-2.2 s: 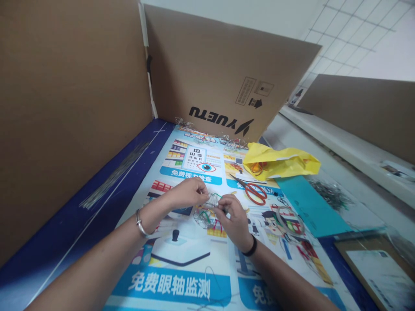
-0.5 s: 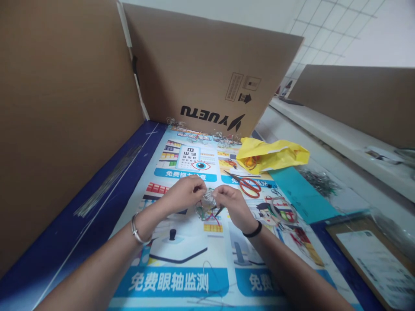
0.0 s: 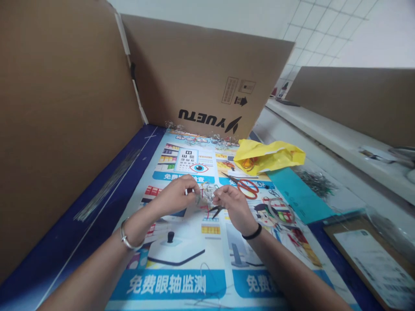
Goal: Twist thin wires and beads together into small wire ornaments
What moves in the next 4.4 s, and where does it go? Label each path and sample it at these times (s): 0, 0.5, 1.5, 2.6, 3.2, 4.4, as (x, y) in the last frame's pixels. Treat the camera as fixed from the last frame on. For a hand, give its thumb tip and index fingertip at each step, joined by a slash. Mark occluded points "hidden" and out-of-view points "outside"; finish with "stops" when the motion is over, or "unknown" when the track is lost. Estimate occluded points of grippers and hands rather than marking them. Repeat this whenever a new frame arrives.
beaded wire ornament: (206, 196) (212, 197) (210, 199) (210, 201) (206, 207) (212, 206)
left hand: (192, 194)/(200, 197) (204, 199)/(203, 200) (201, 198)/(207, 200) (201, 199)/(206, 201) (204, 200)/(205, 205) (205, 203)/(205, 210)
right hand: (218, 192)/(219, 194) (224, 191)/(224, 193) (218, 194)/(217, 196) (215, 197)/(215, 199) (211, 206)/(206, 204) (223, 195)/(218, 192)

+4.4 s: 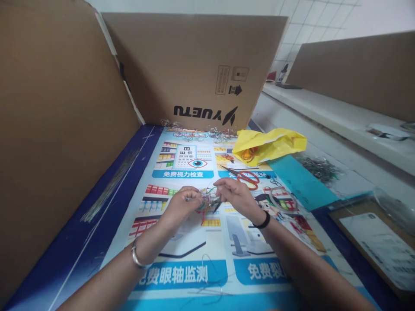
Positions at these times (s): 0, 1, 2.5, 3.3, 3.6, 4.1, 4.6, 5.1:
beaded wire ornament: (209, 200) (207, 204) (202, 211) (203, 206) (204, 208) (205, 210) (209, 217) (205, 216)
left hand: (202, 198)/(202, 204) (203, 200)/(201, 205) (199, 200)/(198, 205) (202, 193)/(200, 198) (204, 197)/(202, 199) (204, 197)/(202, 197) (208, 208)/(208, 208) (205, 203)/(201, 201)
right hand: (219, 189)/(215, 186) (212, 196)/(209, 199) (209, 198)/(203, 198) (209, 198)/(206, 195) (211, 197)/(206, 195) (210, 199)/(207, 198) (211, 201)/(208, 202) (209, 203)/(203, 201)

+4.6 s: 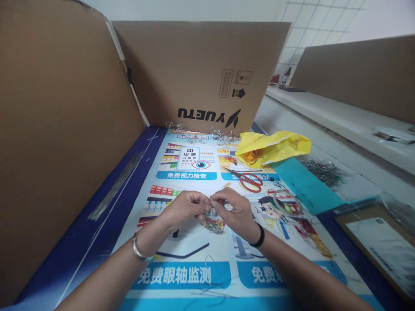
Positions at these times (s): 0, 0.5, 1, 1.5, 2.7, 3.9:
beaded wire ornament: (213, 218) (208, 217) (208, 218) (205, 213) (207, 227) (204, 214)
left hand: (212, 209)/(211, 209) (208, 204)/(205, 202) (211, 205)/(205, 205) (208, 206)/(202, 205) (203, 205)/(213, 206) (207, 200)/(204, 204)
right hand: (215, 202)/(211, 203) (212, 203)/(207, 201) (215, 204)/(212, 209) (211, 212)/(208, 213) (209, 210)/(210, 211) (217, 213)/(217, 218)

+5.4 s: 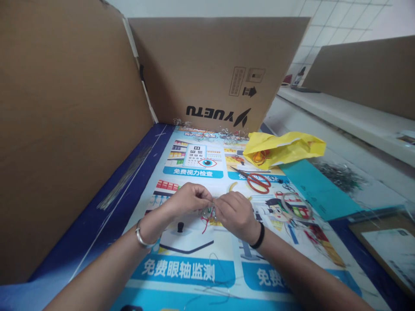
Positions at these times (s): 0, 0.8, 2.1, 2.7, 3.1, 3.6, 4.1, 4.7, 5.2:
beaded wire ornament: (209, 212) (209, 215) (210, 215) (214, 217) (214, 218) (209, 211) (202, 217) (207, 215) (208, 216)
left hand: (211, 205)/(211, 205) (215, 203)/(208, 203) (207, 203)/(206, 202) (209, 200)/(211, 205) (208, 200)/(212, 205) (206, 193)/(206, 197) (201, 188)/(201, 191) (204, 220)/(195, 215) (200, 209)/(197, 211)
right hand: (217, 205)/(215, 206) (217, 202)/(213, 203) (216, 202)/(212, 203) (215, 202)/(213, 204) (217, 205)/(217, 207) (220, 208)/(218, 209) (215, 215)/(212, 219) (216, 212)/(214, 215) (217, 212)/(214, 215)

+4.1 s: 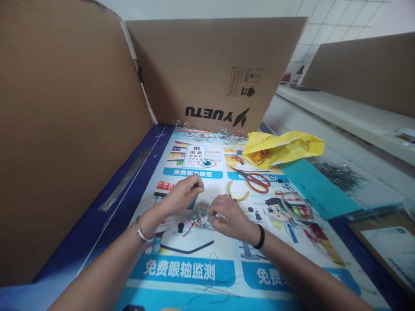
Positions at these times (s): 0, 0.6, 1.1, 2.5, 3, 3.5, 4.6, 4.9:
beaded wire ornament: (202, 218) (206, 216) (208, 217) (206, 216) (208, 219) (210, 220) (203, 209) (205, 214)
left hand: (200, 189)/(201, 192) (204, 221)/(195, 216) (200, 210)/(197, 212) (200, 205)/(202, 210) (207, 206)/(207, 211) (208, 205)/(208, 211) (199, 211)/(195, 207) (197, 218)/(195, 211)
right hand: (215, 216)/(212, 219) (216, 212)/(214, 215) (216, 212)/(214, 216) (216, 216)/(215, 219) (214, 208)/(215, 210) (216, 211)/(216, 211) (214, 207)/(207, 196) (216, 201)/(214, 200)

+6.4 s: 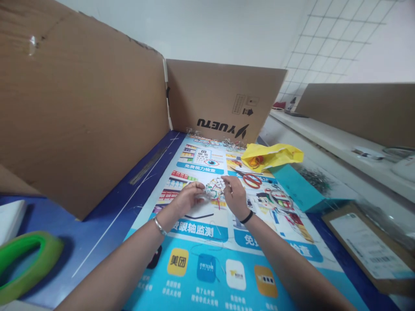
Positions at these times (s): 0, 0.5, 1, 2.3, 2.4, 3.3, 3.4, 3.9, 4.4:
beaded wire ornament: (215, 190) (216, 191) (216, 190) (214, 195) (214, 196) (209, 193) (210, 194) (210, 197) (205, 197)
left hand: (203, 191)/(202, 187) (210, 194)/(209, 189) (206, 194)/(201, 193) (204, 194)/(208, 187) (205, 197)/(209, 188) (204, 192)/(201, 188) (206, 194)/(203, 189) (212, 200)/(207, 194) (199, 196)/(203, 189)
right hand: (228, 186)/(221, 178) (228, 185)/(220, 178) (228, 185)/(221, 178) (224, 190)/(217, 183) (224, 190)/(218, 183) (223, 191)/(215, 184) (221, 192)/(212, 185) (220, 193)/(211, 187) (219, 195)/(209, 190)

